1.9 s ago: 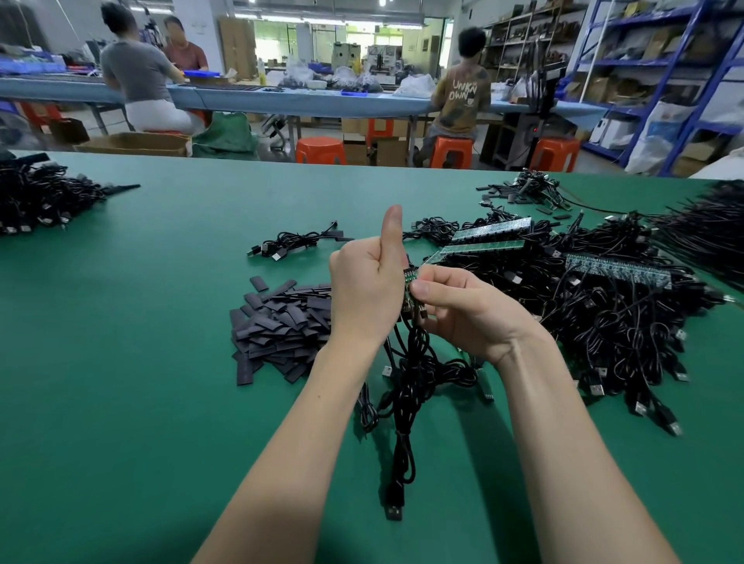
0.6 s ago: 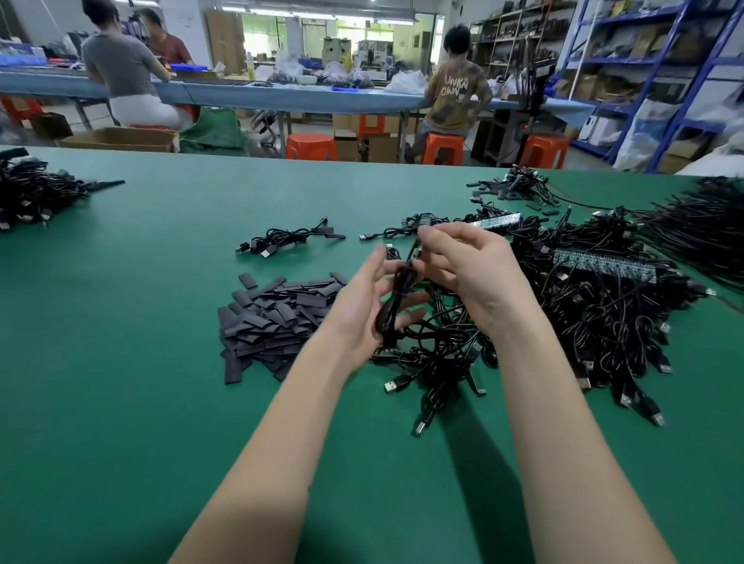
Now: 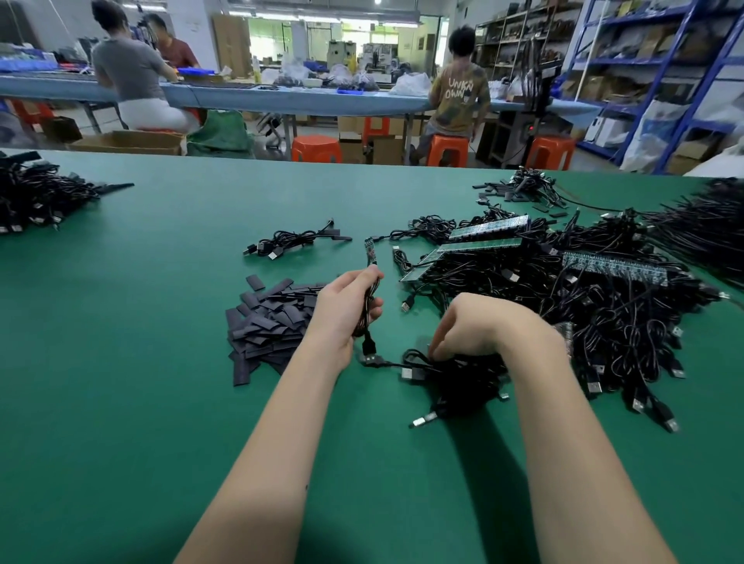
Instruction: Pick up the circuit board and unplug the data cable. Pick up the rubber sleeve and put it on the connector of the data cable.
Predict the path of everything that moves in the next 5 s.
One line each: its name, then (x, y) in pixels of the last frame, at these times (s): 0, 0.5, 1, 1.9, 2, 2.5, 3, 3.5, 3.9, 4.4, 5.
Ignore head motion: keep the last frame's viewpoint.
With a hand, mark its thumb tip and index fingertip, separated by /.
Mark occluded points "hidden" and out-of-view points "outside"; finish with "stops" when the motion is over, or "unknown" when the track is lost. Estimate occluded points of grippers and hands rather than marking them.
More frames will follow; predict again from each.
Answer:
coiled black USB cable: (367, 312) (407, 313) (401, 329) (395, 338) (397, 338) (426, 322) (437, 328) (437, 327) (435, 326) (433, 329) (429, 328)
dark flat rubber sleeve: hidden hidden hidden (334, 293) (329, 286) (356, 261) (353, 261) (355, 263) (357, 265) (358, 266) (363, 270)
left hand: (375, 269)/(383, 277) (392, 275)/(402, 287) (321, 299)/(323, 286) (324, 297)/(330, 293) (329, 287)/(333, 283) (375, 260)/(355, 258) (355, 256)/(358, 251) (360, 258)/(360, 251) (359, 261)/(356, 252) (360, 266)/(356, 253) (366, 271)/(359, 256)
right hand: (431, 358)/(434, 353) (400, 288)/(396, 284) (390, 299)/(386, 297) (380, 310)/(375, 310) (382, 309)/(377, 309) (402, 272)/(392, 291) (396, 281)/(400, 298) (399, 278)/(402, 294) (396, 277)/(397, 293) (397, 277)/(403, 292) (392, 276)/(393, 293)

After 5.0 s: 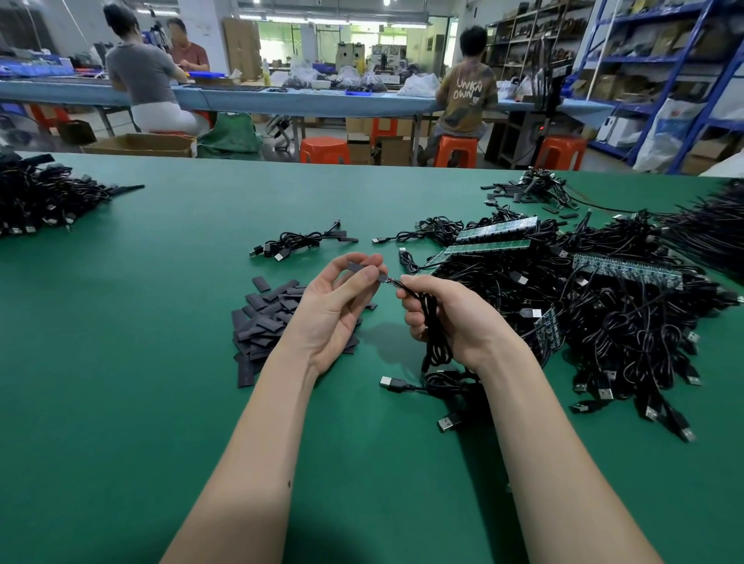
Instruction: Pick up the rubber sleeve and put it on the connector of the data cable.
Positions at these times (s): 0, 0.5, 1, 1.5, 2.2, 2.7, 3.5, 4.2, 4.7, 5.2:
coiled black USB cable: (435, 331) (406, 315) (391, 319) (371, 319) (365, 302) (365, 303) (361, 303) (373, 314) stops
dark flat rubber sleeve: (367, 272) (389, 239) (359, 241) (403, 259) (426, 265) (424, 270) (421, 274) (409, 264) stops
left hand: (370, 273)/(364, 257) (389, 271)/(381, 259) (378, 278)/(374, 265) (381, 291)/(399, 288) (406, 295)/(398, 290) (406, 302)/(398, 302) (399, 305)/(394, 296) (399, 293)/(391, 287) stops
right hand: (397, 278)/(398, 295) (397, 264)/(389, 273) (381, 267)/(374, 266) (411, 262)/(408, 246) (420, 277)/(412, 258) (417, 280)/(410, 270) (414, 284)/(408, 276) (405, 269)/(413, 239) (403, 273)/(407, 244) (402, 273)/(409, 249)

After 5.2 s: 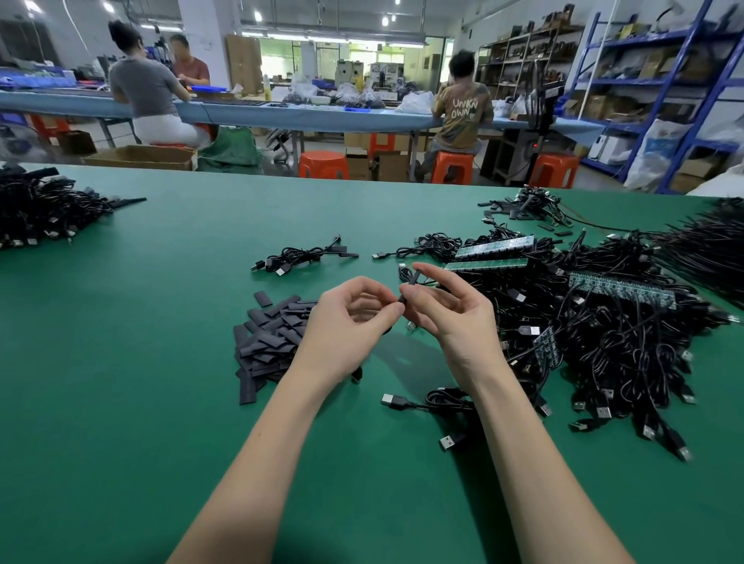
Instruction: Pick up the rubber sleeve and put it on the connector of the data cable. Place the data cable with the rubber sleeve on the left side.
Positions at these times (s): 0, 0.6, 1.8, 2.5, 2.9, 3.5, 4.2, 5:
coiled black USB cable: (374, 329) (373, 314) (366, 312) (365, 313) (399, 317) (345, 247) (313, 261) (313, 261)
dark flat rubber sleeve: (412, 283) (413, 285) (410, 286) (406, 288) (431, 284) (370, 235) (352, 257) (352, 257)
left hand: (402, 309)/(394, 305) (399, 307)/(398, 306) (401, 310)/(398, 311) (396, 309)/(392, 308) (401, 329)/(396, 315) (331, 248)/(337, 245) (354, 284)/(343, 275) (452, 316)/(459, 323)
right hand: (404, 291)/(412, 268) (407, 291)/(416, 269) (404, 297)/(411, 270) (407, 289)/(410, 271) (433, 283)/(440, 266) (414, 297)/(405, 301) (389, 314)/(382, 324) (467, 291)/(462, 294)

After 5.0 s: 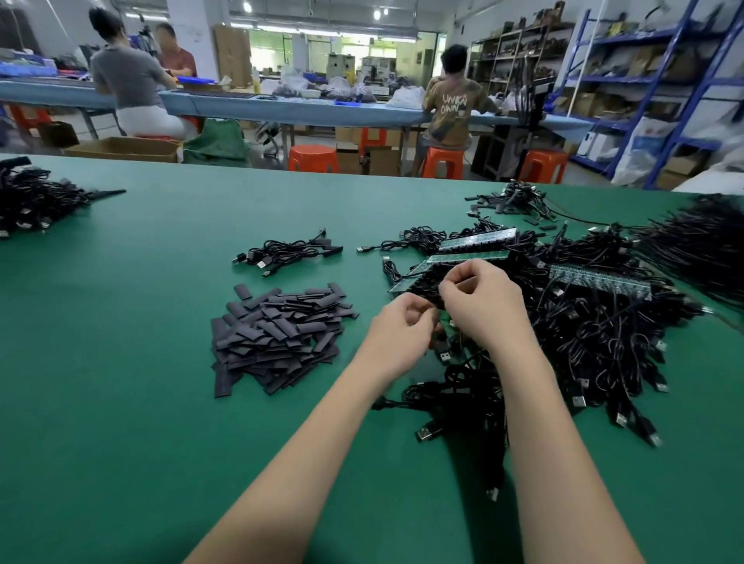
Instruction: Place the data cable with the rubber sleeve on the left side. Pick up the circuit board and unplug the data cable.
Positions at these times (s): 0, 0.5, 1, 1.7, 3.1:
small green circuit board with cables: hidden hidden (412, 276) (384, 279) (384, 310)
coiled black USB cable: hidden hidden (439, 368) (412, 376) (438, 319)
left hand: (433, 308)/(439, 314) (471, 343)/(473, 341) (419, 285)/(416, 306) (396, 279)/(404, 279) (392, 332)/(372, 337)
right hand: (447, 282)/(442, 285) (498, 265)/(493, 267) (430, 279)/(428, 280) (404, 282)/(398, 278) (463, 214)/(469, 214)

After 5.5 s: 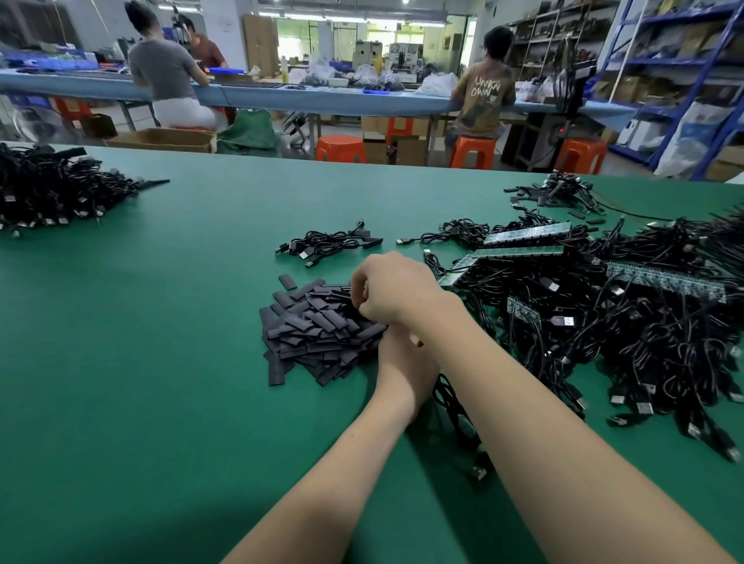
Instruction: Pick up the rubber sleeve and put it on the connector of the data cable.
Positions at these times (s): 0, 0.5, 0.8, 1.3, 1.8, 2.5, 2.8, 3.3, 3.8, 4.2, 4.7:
dark flat rubber sleeve: hidden hidden (362, 305) (481, 261) (475, 274) (469, 278) (477, 285) (485, 291) (472, 297) stops
right hand: (370, 299)/(352, 302) (359, 319)/(347, 310) (365, 304)/(354, 303) (472, 271)/(486, 268) (465, 281)/(461, 268) (458, 289)/(464, 275) (468, 297)/(467, 286) (478, 308)/(476, 295) (462, 313)/(462, 303) (464, 303)/(461, 300) (462, 309)/(459, 306)

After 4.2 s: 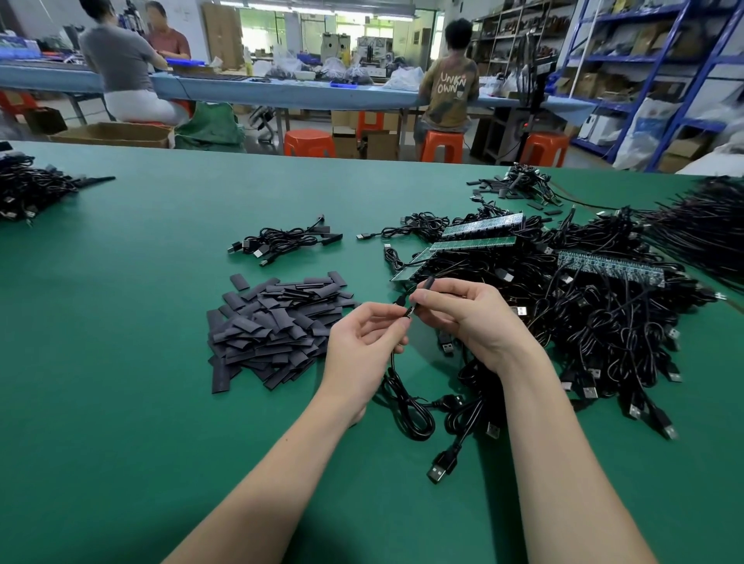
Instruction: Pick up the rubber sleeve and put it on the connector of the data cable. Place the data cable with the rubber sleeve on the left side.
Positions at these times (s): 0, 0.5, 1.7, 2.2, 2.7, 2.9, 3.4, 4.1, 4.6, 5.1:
coiled black USB cable: (406, 404) (406, 406) (401, 400) (399, 400) (399, 400) (399, 400) (397, 330) (304, 221) (287, 238) (287, 238)
dark flat rubber sleeve: (424, 287) (422, 293) (402, 295) (400, 295) (399, 295) (400, 295) (448, 253) (357, 194) (333, 233) (333, 233)
left hand: (407, 324)/(405, 317) (408, 325)/(405, 318) (400, 319)/(392, 317) (400, 317)/(392, 317) (400, 318)/(392, 317) (400, 318)/(393, 316) (414, 326)/(421, 305) (307, 238)/(322, 230) (340, 246)/(334, 237) (384, 294)/(389, 334)
right hand: (416, 297)/(415, 294) (414, 304)/(411, 300) (401, 296)/(401, 275) (399, 293)/(401, 272) (401, 295)/(401, 275) (401, 293)/(401, 274) (445, 248)/(449, 244) (366, 294)/(365, 307) (367, 299)/(365, 311) (394, 301)/(389, 308)

